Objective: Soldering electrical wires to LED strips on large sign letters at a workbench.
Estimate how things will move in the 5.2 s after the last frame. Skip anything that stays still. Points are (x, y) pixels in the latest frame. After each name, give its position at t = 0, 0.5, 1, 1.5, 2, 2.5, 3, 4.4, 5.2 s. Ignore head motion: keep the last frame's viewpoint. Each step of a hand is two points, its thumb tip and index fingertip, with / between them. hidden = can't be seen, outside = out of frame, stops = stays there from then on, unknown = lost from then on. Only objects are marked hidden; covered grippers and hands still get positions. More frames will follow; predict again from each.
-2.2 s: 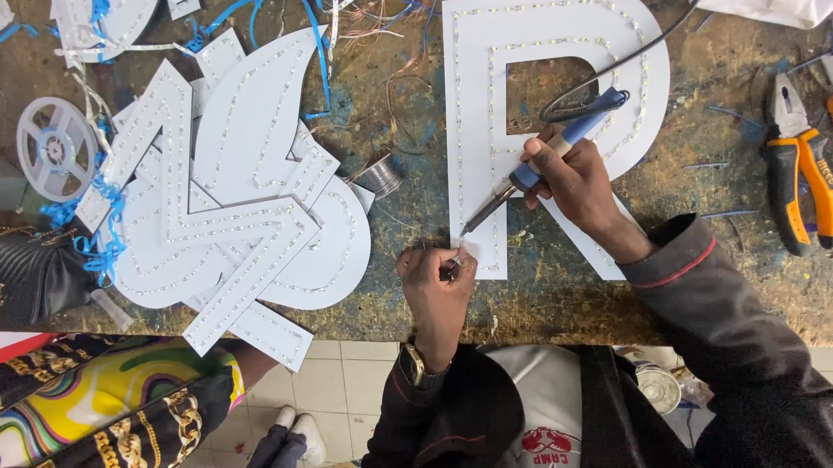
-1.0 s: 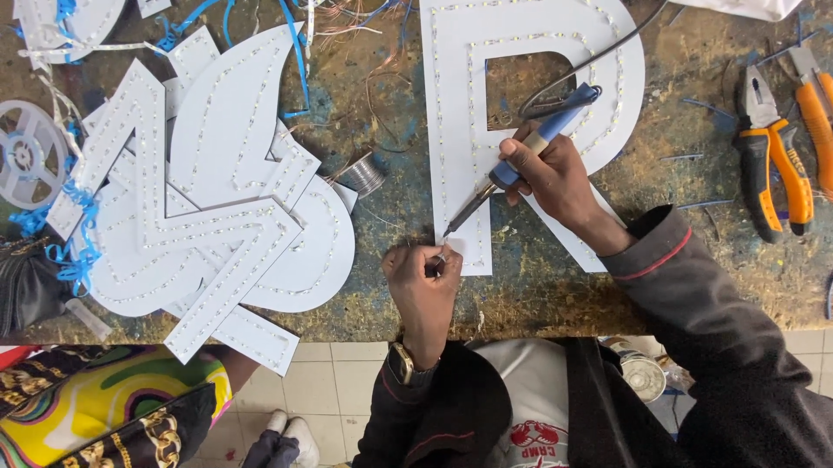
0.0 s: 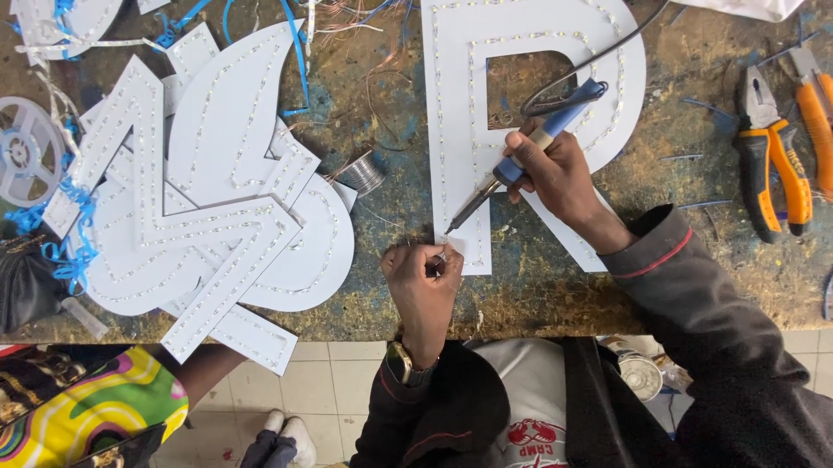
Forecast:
blue-handled soldering iron: (522, 159) (535, 140) (586, 76) (657, 30) (656, 69) (641, 83) (638, 90) (614, 71) (579, 104)
white letter R with LED strips: (519, 142) (519, 142) (528, 149) (541, 149) stops
curved blue wire piece: hidden hidden hidden hidden hidden hidden (403, 100) (494, 122) (517, 160)
left hand: (447, 251)/(445, 254) (405, 259)/(413, 256) (428, 261)/(431, 258) (428, 254)/(430, 258) (453, 244)/(456, 241) (375, 110)/(347, 92) (385, 79)/(387, 83) (455, 163)/(480, 144) (526, 204)/(513, 164)
right hand: (512, 136)/(505, 158) (562, 104)/(533, 130) (649, 62)/(598, 53) (706, 0)/(685, 8) (698, 29)/outside (684, 56)/outside (676, 66)/outside (579, 125)/(601, 86) (529, 163)/(584, 129)

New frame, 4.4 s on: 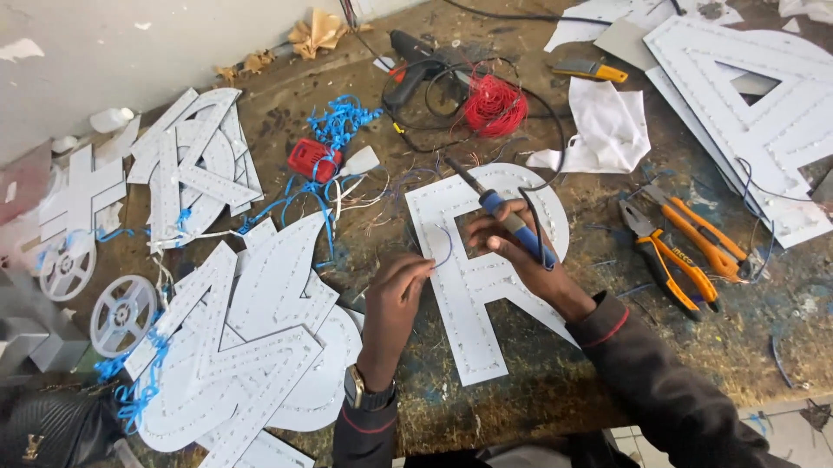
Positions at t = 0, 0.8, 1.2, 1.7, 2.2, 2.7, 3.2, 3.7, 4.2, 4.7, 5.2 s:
blue-handled soldering iron: (498, 209) (489, 229) (496, 223) (491, 225) (513, 214) (511, 242) (504, 227) (497, 211) (513, 206) (512, 207) (485, 219)
curved blue wire piece: (446, 247) (466, 269) (470, 264) (413, 250) (373, 230) (301, 260) stops
thin pale wire with copper ends: hidden hidden hidden hidden hidden hidden hidden hidden hidden (374, 230) (371, 312)
left hand: (421, 273)/(434, 259) (478, 298)/(465, 273) (465, 279)/(477, 277) (411, 265)/(413, 264) (372, 233)/(369, 239) (347, 300)/(354, 303) (425, 366)/(443, 371) (401, 328)/(409, 323) (404, 236)/(404, 235) (376, 226)/(381, 224) (345, 258)/(353, 259)
right hand: (487, 240)/(497, 218) (469, 268)/(496, 242) (477, 262)/(505, 231) (467, 265)/(493, 240) (542, 208)/(509, 201) (515, 215)/(501, 235) (564, 184)/(560, 195) (515, 199)/(498, 198) (535, 196)/(516, 195) (534, 198)/(515, 195) (486, 238)/(493, 226)

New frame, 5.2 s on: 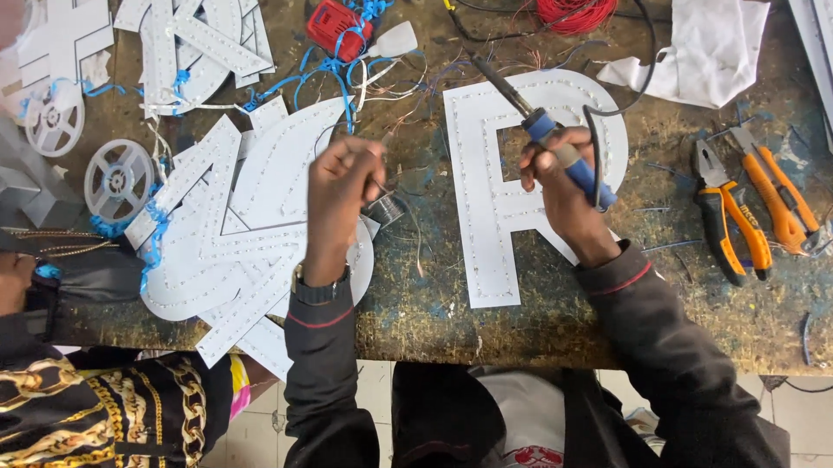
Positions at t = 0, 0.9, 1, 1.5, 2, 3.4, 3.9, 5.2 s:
blue-handled soldering iron: (547, 131) (487, 176) (480, 186) (601, 114) (614, 108) (505, 176) (483, 207) (619, 96)
thin pale wire with copper ends: (410, 217) (470, 247) (469, 258) (299, 176) stops
short dark wire lead: hidden hidden hidden hidden (429, 174) (463, 232) (472, 263) (470, 264)
left hand: (376, 150)/(384, 153) (461, 225)/(478, 227) (469, 240)/(478, 252) (373, 162)/(368, 144) (407, 184)/(407, 186) (418, 224)/(440, 211) (464, 268)/(475, 274) (472, 269)/(482, 269)
right hand: (543, 154)/(553, 142) (479, 209)/(488, 191) (471, 219)/(481, 201) (638, 119)/(613, 108) (645, 114)/(622, 104) (479, 225)/(508, 193) (467, 261)/(483, 230) (624, 106)/(626, 127)

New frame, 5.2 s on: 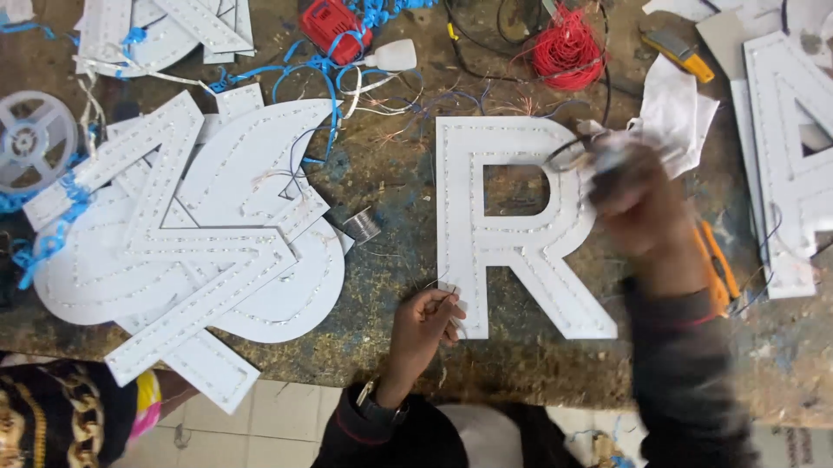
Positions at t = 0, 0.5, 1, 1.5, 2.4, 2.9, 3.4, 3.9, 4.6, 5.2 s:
blue-handled soldering iron: (609, 159) (546, 193) (521, 219) (526, 222) (524, 225) (525, 227) (524, 226) (525, 226) (522, 235) (515, 241)
short dark wire lead: (446, 294) (448, 301) (448, 285) (446, 282) (447, 283) (447, 284) (447, 283) (448, 284) (442, 316) (446, 303)
left hand: (449, 300)/(456, 299) (455, 307)/(460, 310) (452, 296)/(455, 290) (449, 293)/(450, 286) (451, 294)/(452, 288) (451, 294)/(451, 289) (450, 294)/(451, 288) (455, 298)/(454, 294) (445, 330)/(436, 326) (449, 311)/(444, 318)
right hand: (611, 168)/(612, 187) (570, 162)/(544, 182) (532, 193)/(513, 212) (537, 200)/(517, 215) (533, 202)/(513, 217) (535, 201)/(515, 220) (534, 202)/(515, 222) (539, 200)/(517, 220) (522, 208)/(513, 231) (517, 217)/(504, 238)

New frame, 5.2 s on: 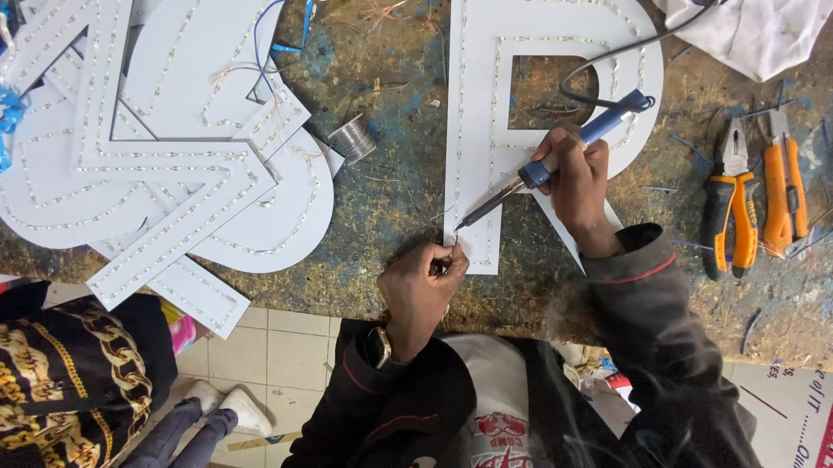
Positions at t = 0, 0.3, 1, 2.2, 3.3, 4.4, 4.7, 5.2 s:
blue-handled soldering iron: (545, 165) (544, 167) (541, 168) (543, 167) (541, 167) (552, 163) (556, 159) (591, 143)
left hand: (458, 247)/(452, 256) (452, 250)/(445, 260) (450, 249)/(447, 258) (457, 246)/(451, 257) (459, 245)/(451, 252) (455, 244)/(452, 256) (458, 242)/(453, 254) (502, 272)/(448, 243)
right hand: (553, 134)/(532, 161) (549, 139)/(529, 167) (545, 137)/(527, 164) (548, 139)/(528, 165) (548, 134)/(529, 161) (561, 130)/(542, 158) (568, 130)/(548, 157) (629, 111)/(600, 131)

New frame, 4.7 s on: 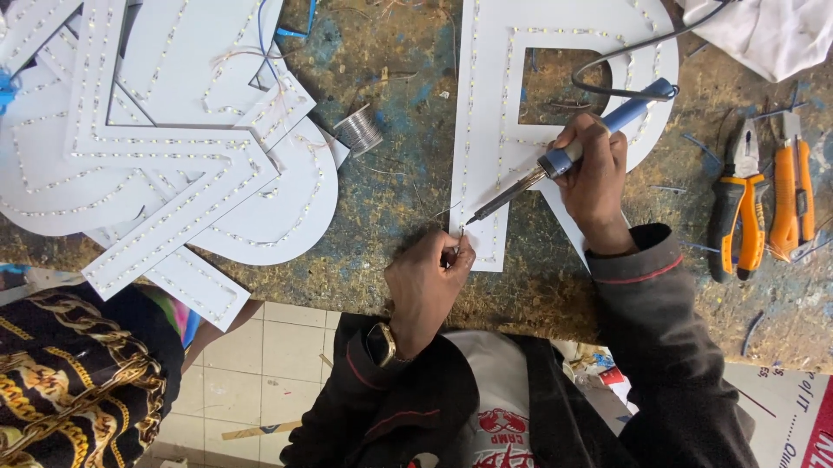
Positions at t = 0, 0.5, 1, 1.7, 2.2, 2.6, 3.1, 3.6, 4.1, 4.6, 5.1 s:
blue-handled soldering iron: (565, 155) (601, 139) (645, 133) (611, 137) (604, 138) (608, 137) (605, 139) (594, 147) (592, 147) (581, 155) (574, 158)
white letter R with LED strips: (556, 137) (555, 136) (549, 115) (553, 122) stops
thin purple-blue wire piece: hidden hidden hidden hidden hidden outside outside outside (422, 266) (458, 304) (453, 266)
left hand: (462, 237)/(457, 250) (506, 269)/(452, 238) (473, 243)/(438, 198) outside outside outside outside outside (426, 215)/(429, 221) (477, 270)/(482, 266) (458, 235)/(457, 233)
right hand: (578, 125)/(556, 152) (641, 107)/(611, 127) (687, 93)/(653, 63) (648, 109)/(609, 115) (636, 108)/(597, 119) (642, 105)/(610, 126) (643, 107)/(608, 129) (620, 122)/(584, 128) (623, 120)/(594, 133) (607, 130)/(582, 145) (596, 135)/(572, 154)

